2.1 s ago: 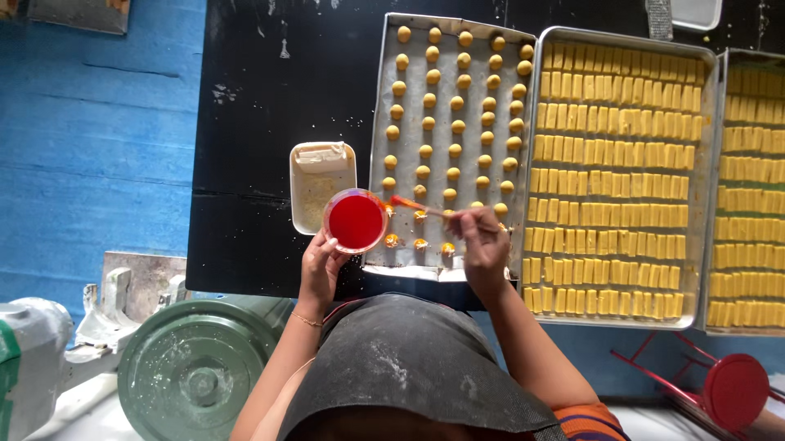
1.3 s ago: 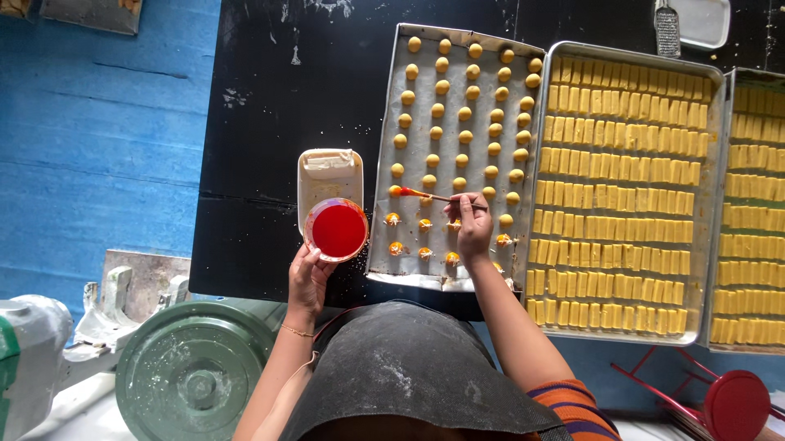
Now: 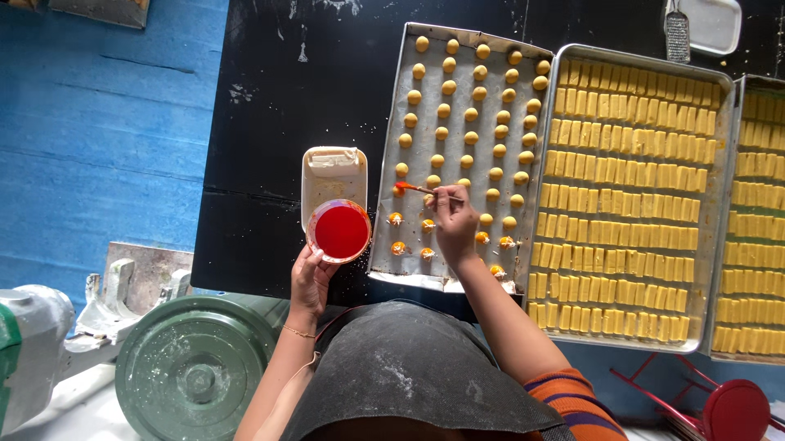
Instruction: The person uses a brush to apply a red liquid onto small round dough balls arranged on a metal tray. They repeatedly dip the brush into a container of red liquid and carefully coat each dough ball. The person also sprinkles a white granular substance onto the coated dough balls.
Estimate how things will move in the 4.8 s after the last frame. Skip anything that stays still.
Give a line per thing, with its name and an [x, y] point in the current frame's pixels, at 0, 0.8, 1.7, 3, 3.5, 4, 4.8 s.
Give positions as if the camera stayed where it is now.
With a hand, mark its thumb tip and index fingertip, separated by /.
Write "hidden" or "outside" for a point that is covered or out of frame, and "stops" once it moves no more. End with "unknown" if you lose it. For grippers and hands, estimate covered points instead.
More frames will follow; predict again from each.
round plastic cup of red liquid: [340, 232] [342, 230] [342, 232] [343, 234] [350, 236] [352, 239] [365, 236]
thin brush with red-stained tip: [432, 192] [428, 211] [432, 206] [422, 201] [418, 217] [451, 209] [483, 217]
left hand: [321, 247]/[324, 229] [324, 246]/[327, 227] [324, 247]/[327, 230] [325, 250]/[328, 233] [333, 251]/[336, 233] [335, 253]/[337, 235] [348, 250]/[350, 232]
right hand: [442, 188]/[435, 195] [436, 221]/[432, 220] [444, 210]/[437, 210] [425, 202]/[422, 206] [425, 227]/[420, 225] [466, 217]/[458, 218] [503, 217]/[491, 220]

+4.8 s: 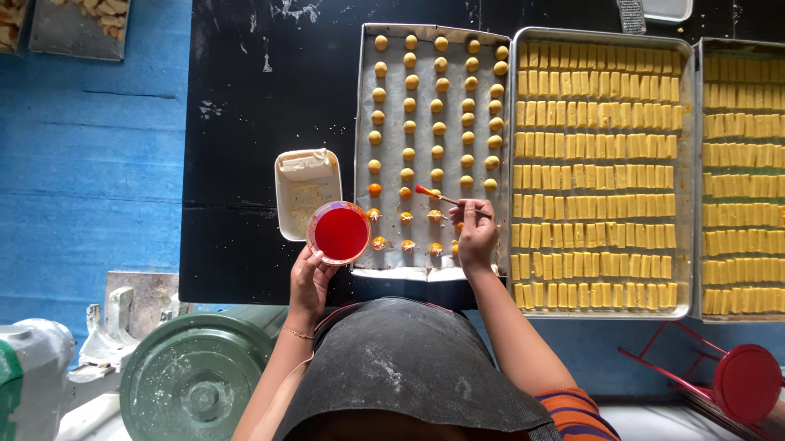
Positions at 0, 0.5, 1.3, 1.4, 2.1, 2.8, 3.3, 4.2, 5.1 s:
thin brush with red-stained tip: [453, 202] [452, 194] [454, 193] [453, 192] [445, 209] [450, 206] [453, 208] [419, 220] [427, 200]
right hand: [472, 201]/[461, 204] [474, 193]/[463, 195] [473, 192]/[462, 194] [470, 190]/[459, 193] [461, 205]/[452, 209] [470, 205]/[458, 207] [471, 207]/[461, 210] [442, 223]/[428, 225] [434, 199]/[428, 204]

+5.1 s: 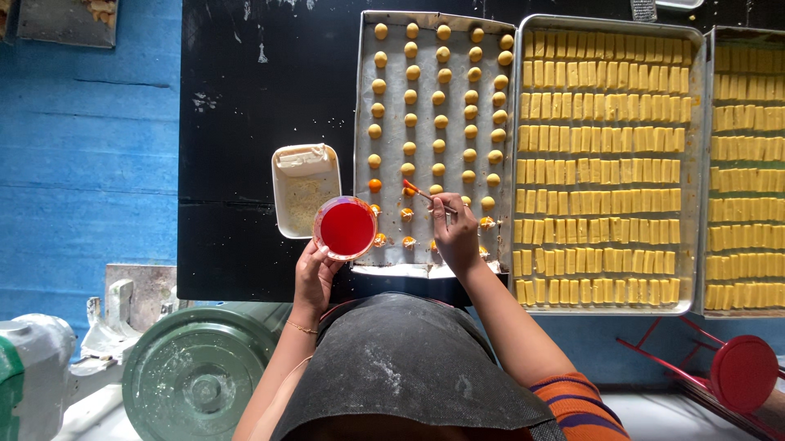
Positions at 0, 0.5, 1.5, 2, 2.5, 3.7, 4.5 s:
thin brush with red-stained tip: [430, 198] [428, 210] [449, 214] [454, 208] [459, 206] [424, 207] [418, 218]
right hand: [437, 198]/[431, 203] [433, 215]/[430, 216] [467, 212]/[455, 217] [476, 207]/[464, 208] [482, 207]/[470, 208] [432, 232]/[427, 227] [428, 228]/[423, 228]

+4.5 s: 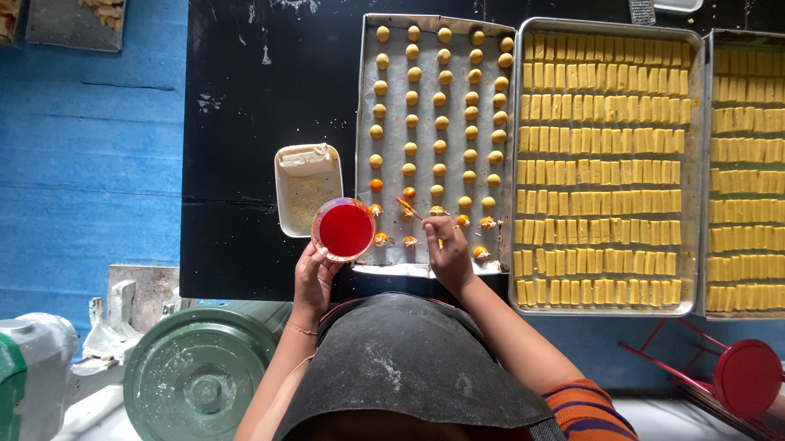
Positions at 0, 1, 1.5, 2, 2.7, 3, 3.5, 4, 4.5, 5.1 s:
round plastic cup of red liquid: [343, 229] [344, 228] [347, 230] [347, 230] [395, 225] [408, 221] [386, 216] [369, 218] stops
thin brush with red-stained tip: [420, 217] [439, 199] [437, 215] [431, 213] [437, 234] [476, 225] [491, 200] [492, 197] [484, 188] [468, 200]
left hand: [326, 244]/[329, 226] [326, 243]/[329, 225] [329, 244]/[332, 227] [329, 244]/[331, 226] [376, 237]/[373, 218] [389, 231]/[387, 211] [368, 227]/[369, 210] [349, 234]/[352, 218] stops
right hand: [429, 227]/[425, 227] [450, 197]/[443, 204] [442, 221]/[439, 221] [436, 219]/[433, 219] [437, 235]/[433, 238] [504, 222]/[486, 230] [517, 198]/[502, 203] [520, 195]/[505, 199] [512, 180]/[500, 186] [468, 202]/[468, 204]

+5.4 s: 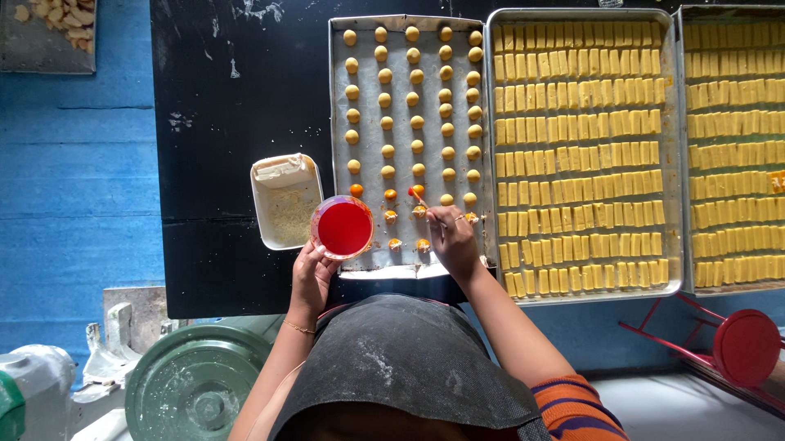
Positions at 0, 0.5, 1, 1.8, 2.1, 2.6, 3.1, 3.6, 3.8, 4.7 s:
round plastic cup of red liquid: [342, 227] [345, 227] [344, 227] [345, 227] [344, 228] [349, 228] [345, 227] [359, 224] [378, 222] [383, 219]
thin brush with red-stained tip: [428, 209] [441, 213] [440, 210] [423, 207] [422, 216] [440, 210] [440, 189] [467, 202] [431, 234] [483, 220]
left hand: [323, 246]/[326, 229] [326, 245]/[328, 227] [325, 244]/[327, 228] [326, 245]/[328, 229] [325, 247]/[327, 230] [330, 246]/[332, 228] [325, 246]/[328, 230] [339, 239]/[340, 222] [359, 234]/[357, 217] [364, 229]/[363, 213]
right hand: [428, 216]/[428, 215] [448, 218]/[444, 217] [450, 220]/[443, 218] [424, 224]/[421, 223] [424, 232]/[420, 229] [452, 234]/[448, 235] [443, 188]/[439, 191] [485, 206]/[472, 209] [443, 257]/[433, 240] [501, 225]/[489, 224]

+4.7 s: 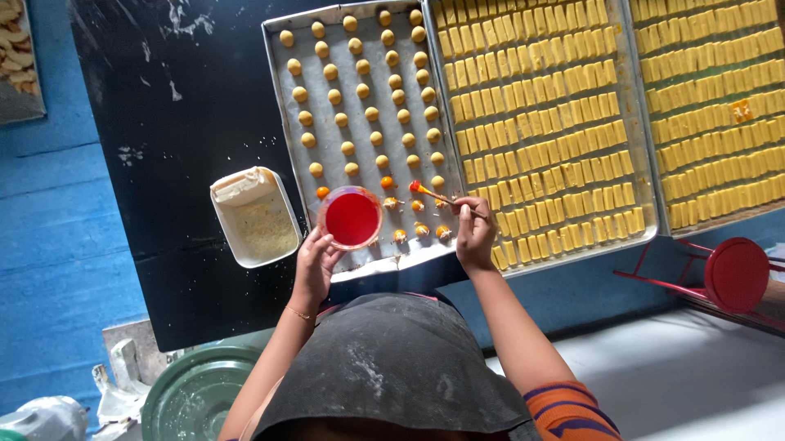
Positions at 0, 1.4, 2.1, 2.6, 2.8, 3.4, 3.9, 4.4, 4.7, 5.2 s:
round plastic cup of red liquid: [351, 218] [316, 229] [320, 232] [311, 239] [307, 242] [314, 234] [318, 232] [327, 232] [329, 231] [341, 226]
thin brush with red-stained tip: [449, 202] [449, 187] [445, 146] [388, 161] [384, 163] [434, 197] [441, 205] [442, 201] [463, 196] [472, 188]
left hand: [333, 232]/[331, 215] [292, 248]/[297, 227] [301, 255]/[302, 235] [294, 262]/[296, 242] [290, 266]/[292, 247] [296, 256]/[299, 238] [299, 255]/[301, 236] [309, 256]/[310, 236] [310, 254]/[312, 234] [322, 243]/[320, 223]
right hand: [467, 204]/[455, 205] [491, 174]/[479, 182] [456, 123]/[453, 139] [377, 150]/[382, 149] [368, 151]/[375, 150] [451, 201]/[438, 199] [457, 209]/[446, 207] [459, 203]/[448, 202] [483, 197]/[470, 197] [499, 194]/[483, 191]

